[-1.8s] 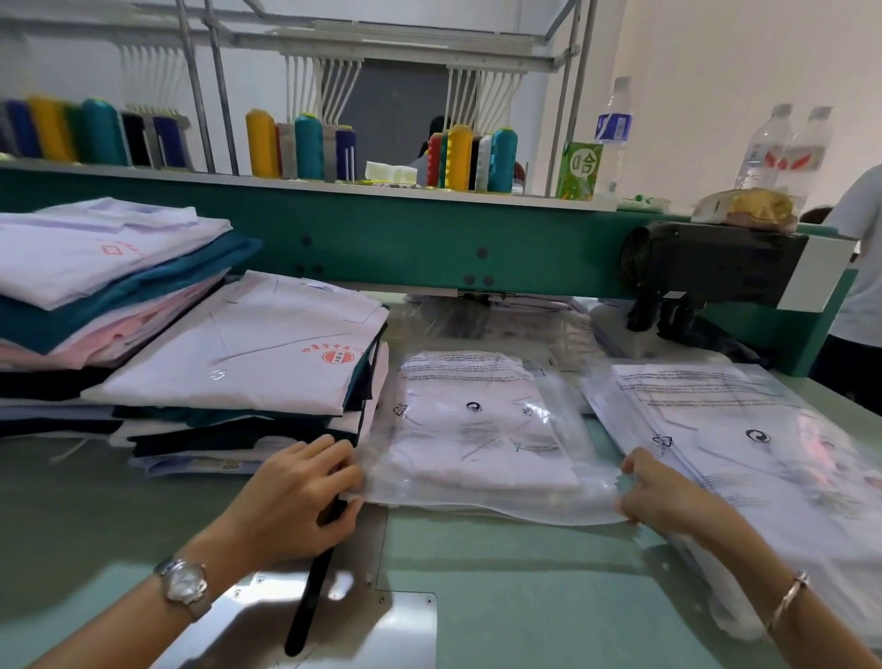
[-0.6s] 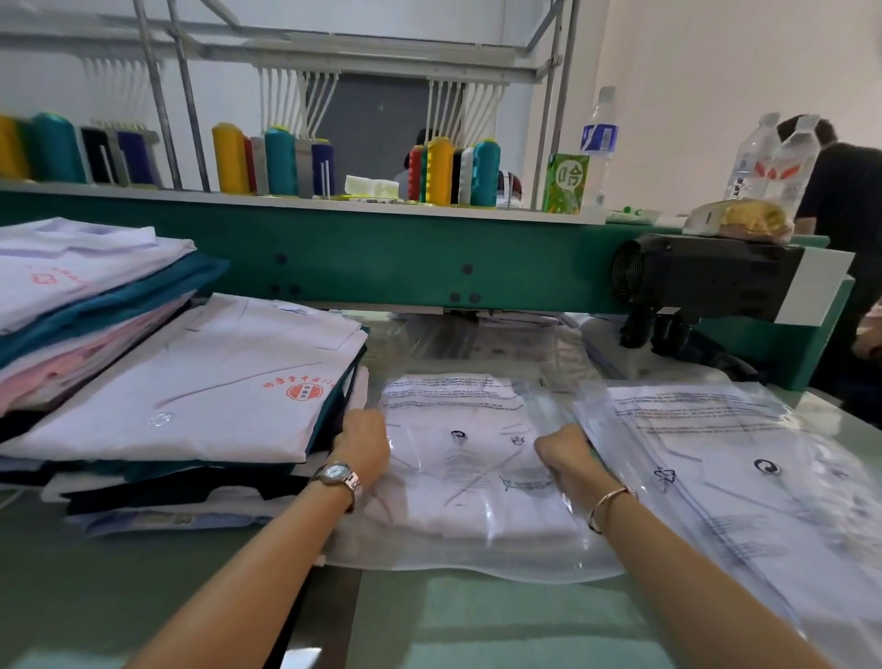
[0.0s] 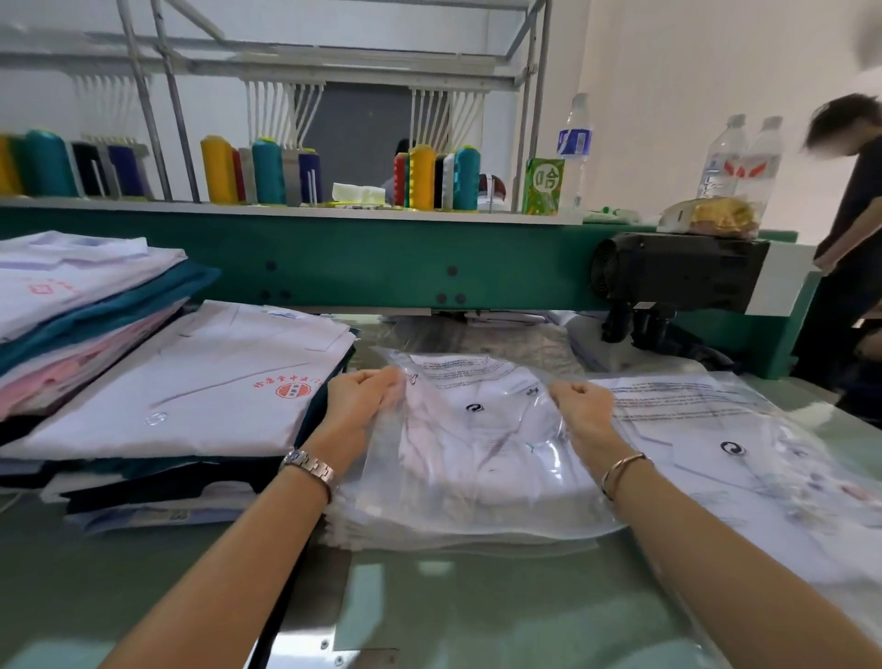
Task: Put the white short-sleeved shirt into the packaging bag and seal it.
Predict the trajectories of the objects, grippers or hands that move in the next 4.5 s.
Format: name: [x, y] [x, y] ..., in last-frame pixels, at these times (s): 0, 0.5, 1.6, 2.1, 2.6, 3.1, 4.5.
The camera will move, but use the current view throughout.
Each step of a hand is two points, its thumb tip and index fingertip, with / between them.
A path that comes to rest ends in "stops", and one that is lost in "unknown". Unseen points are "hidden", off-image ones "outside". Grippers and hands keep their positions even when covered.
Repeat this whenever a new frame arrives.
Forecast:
clear bag packed with a white shirt: [480, 441] [668, 431] [786, 483] [751, 476] stops
left hand: [404, 375]/[400, 385] [555, 380]/[556, 385] [643, 453]/[629, 445] [518, 468]/[522, 424] [346, 494]/[356, 464] [346, 485]/[356, 454] [335, 481]/[333, 447]
right hand: [550, 393]/[558, 399] [747, 355]/[749, 360] [849, 454]/[834, 447] [590, 427]/[585, 391] [393, 495]/[394, 482] [398, 493]/[394, 494] [401, 492]/[401, 495]

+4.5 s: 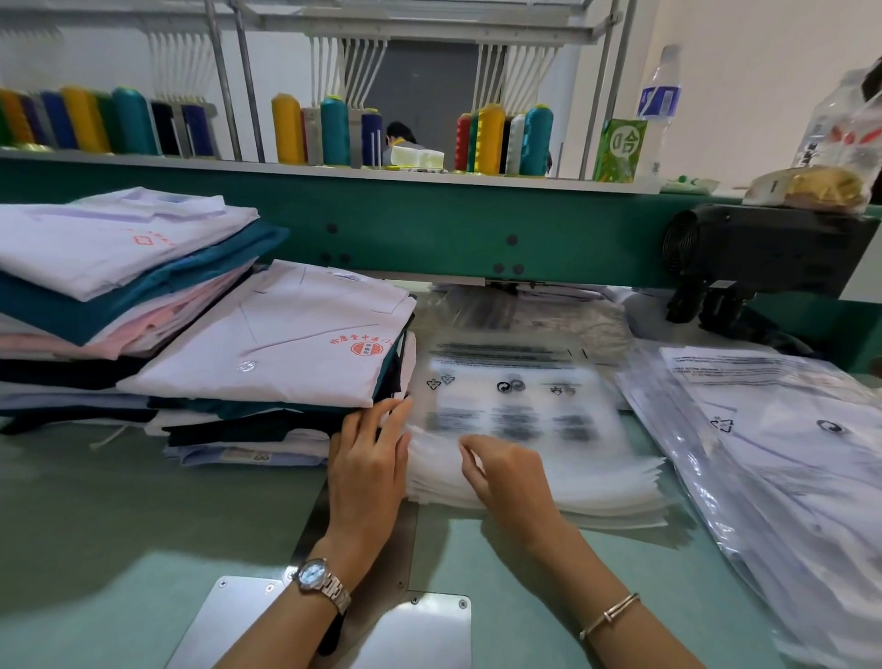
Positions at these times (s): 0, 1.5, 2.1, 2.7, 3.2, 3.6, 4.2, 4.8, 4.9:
left hand: [404, 436]/[403, 404] [407, 427]/[407, 435] [392, 420]/[393, 425] [390, 427]/[392, 427] [394, 430]/[396, 425] [497, 484]/[519, 457] [446, 488]/[481, 475] [477, 479]/[508, 448] [477, 491]/[510, 459]
right hand: [465, 452]/[465, 455] [596, 467]/[597, 464] [647, 461]/[648, 467] [664, 466]/[666, 455] [521, 449]/[523, 463] [515, 453]/[510, 460] [535, 430]/[533, 446] [532, 429]/[527, 411] [529, 435]/[523, 418]

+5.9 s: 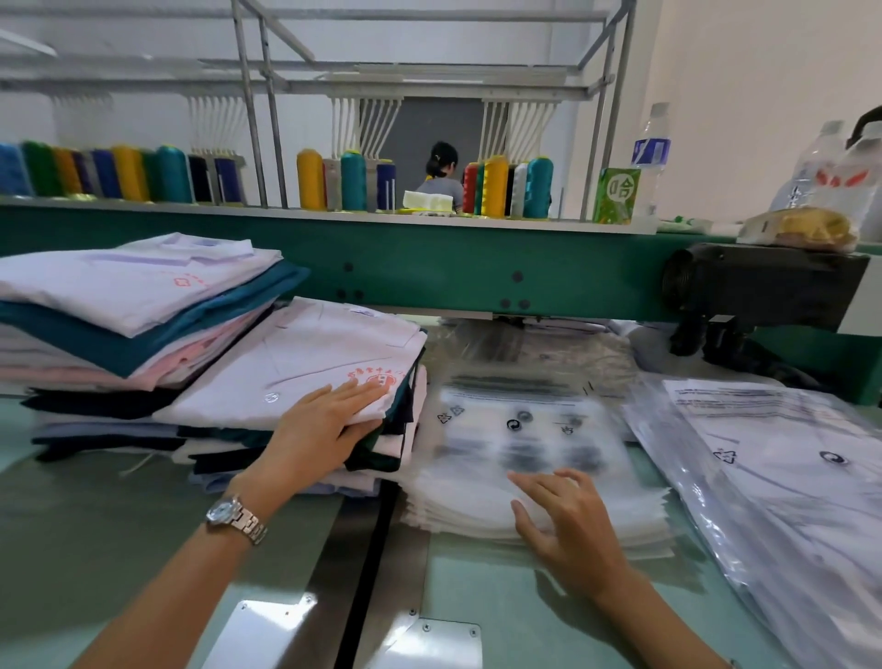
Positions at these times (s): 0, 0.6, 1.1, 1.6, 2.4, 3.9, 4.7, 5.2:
clear zip packaging bag: [521, 450] [521, 450] [521, 450] [521, 450] hidden [475, 450] [542, 410] [565, 414]
white short-sleeved shirt with red logo: [311, 366] [296, 356] [342, 396] [402, 432] [499, 484] [676, 550] [609, 547] [581, 560]
left hand: [376, 414]/[387, 375] [341, 330]/[334, 373] [453, 363]/[461, 358] [375, 408]/[331, 390] [448, 455]/[465, 430] [461, 474]/[494, 459] [487, 443]/[491, 383] unknown
right hand: [514, 505]/[507, 478] [522, 496]/[513, 452] [499, 388]/[457, 397] [469, 447]/[510, 397] [538, 446]/[505, 427] [657, 481]/[691, 517] [641, 570]/[698, 609] [649, 598]/[676, 626]

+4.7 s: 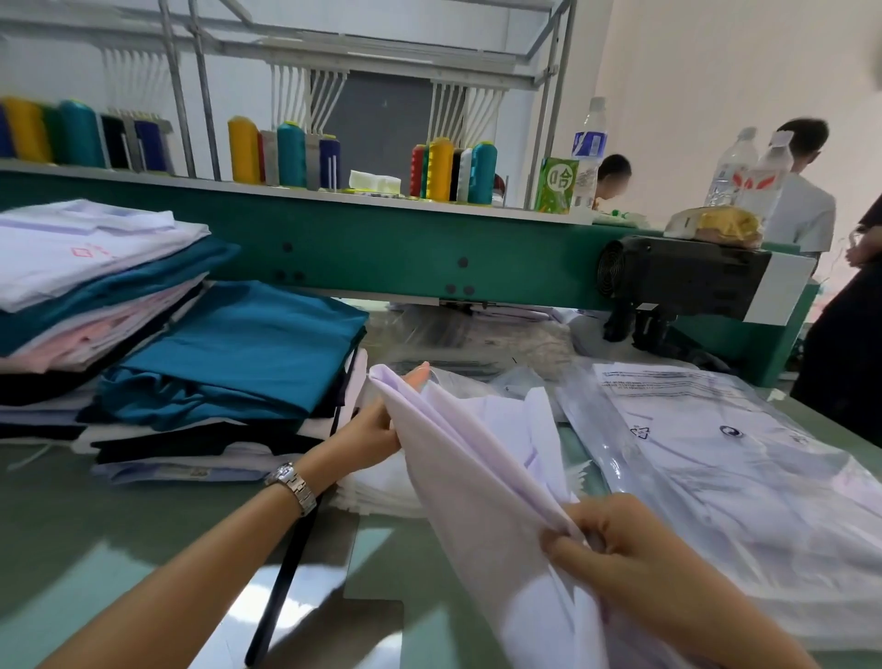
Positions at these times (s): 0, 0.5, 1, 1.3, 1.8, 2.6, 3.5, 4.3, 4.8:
clear zip packaging bag: [475, 392] [497, 396] [518, 400] [467, 404] [476, 412] [465, 428] [458, 411] [459, 421] [458, 426]
white short-sleeved shirt with red logo: [517, 517] [489, 531] [509, 517] [543, 524] [541, 526] [532, 498] [471, 413] [472, 427] [463, 429]
right hand: [546, 537]/[592, 569] [546, 562]/[572, 586] [545, 550]/[587, 576] [566, 521]/[606, 536] [538, 515]/[566, 526] [516, 426]/[522, 434] [486, 449]/[506, 414] [405, 446]/[412, 428] [388, 489]/[391, 441]

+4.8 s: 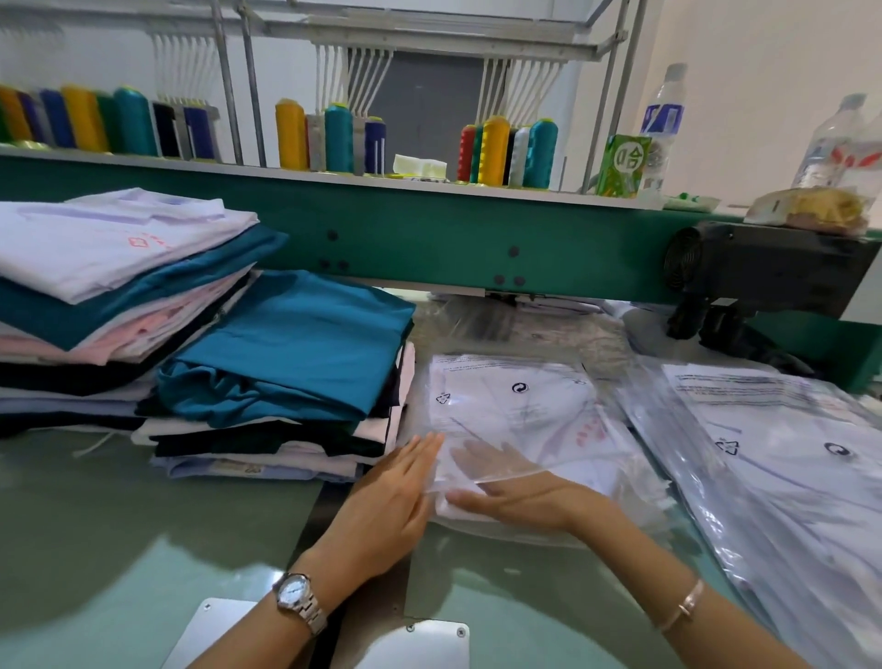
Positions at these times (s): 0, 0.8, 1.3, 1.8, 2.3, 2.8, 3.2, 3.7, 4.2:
clear zip packaging bag: [526, 435] [525, 439] [525, 439] [523, 440] [524, 439] [512, 444] [505, 444] [510, 448] [515, 435]
white short-sleeved shirt with red logo: [524, 435] [524, 436] [521, 436] [519, 437] [524, 439] [512, 444] [505, 444] [510, 448] [515, 433]
left hand: [424, 485]/[441, 426] [426, 488]/[464, 448] [422, 484]/[459, 448] [420, 491]/[469, 458] [493, 371]/[490, 373] [481, 370]/[470, 340] [484, 376]/[472, 356] [464, 368]/[433, 352] [486, 420]/[477, 374]
right hand: [448, 498]/[447, 444] [449, 479]/[428, 454] [505, 469]/[507, 437] [506, 491]/[487, 449] [485, 336]/[475, 373] [482, 360]/[479, 351] [493, 364]/[489, 359] [555, 379]/[572, 377] [489, 380]/[483, 373]

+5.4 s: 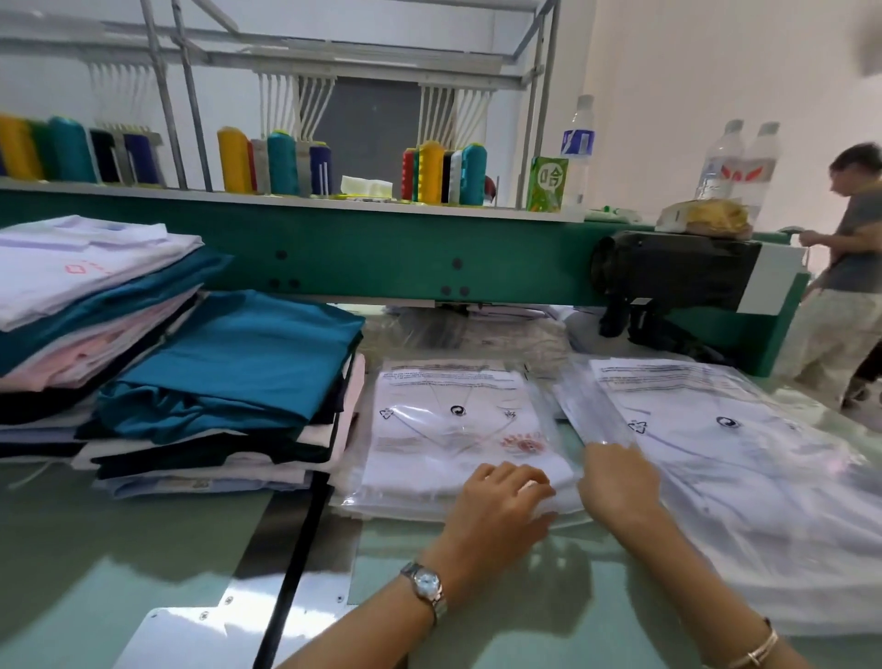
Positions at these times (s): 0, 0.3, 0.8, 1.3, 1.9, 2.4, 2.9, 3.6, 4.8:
clear zip packaging bag: [462, 441] [459, 441] [458, 440] [463, 444] [459, 441] [459, 440] [459, 441] [473, 426] [762, 443]
white short-sleeved shirt with red logo: [462, 436] [459, 435] [458, 434] [463, 438] [459, 435] [459, 435] [459, 436] [473, 421] [763, 437]
left hand: [552, 514]/[550, 497] [589, 510]/[578, 504] [577, 499]/[574, 508] [461, 498]/[454, 507] [342, 493]/[338, 501] [368, 434]/[372, 426] [369, 432]/[368, 421] [404, 371]/[401, 387] [649, 417]/[646, 433]
right hand: [598, 465]/[591, 459] [603, 477]/[593, 469] [601, 484]/[589, 455] [602, 487]/[589, 466] [602, 477]/[595, 455] [539, 431]/[543, 429] [541, 427]/[551, 421] [552, 384]/[532, 363] outside/[872, 400]

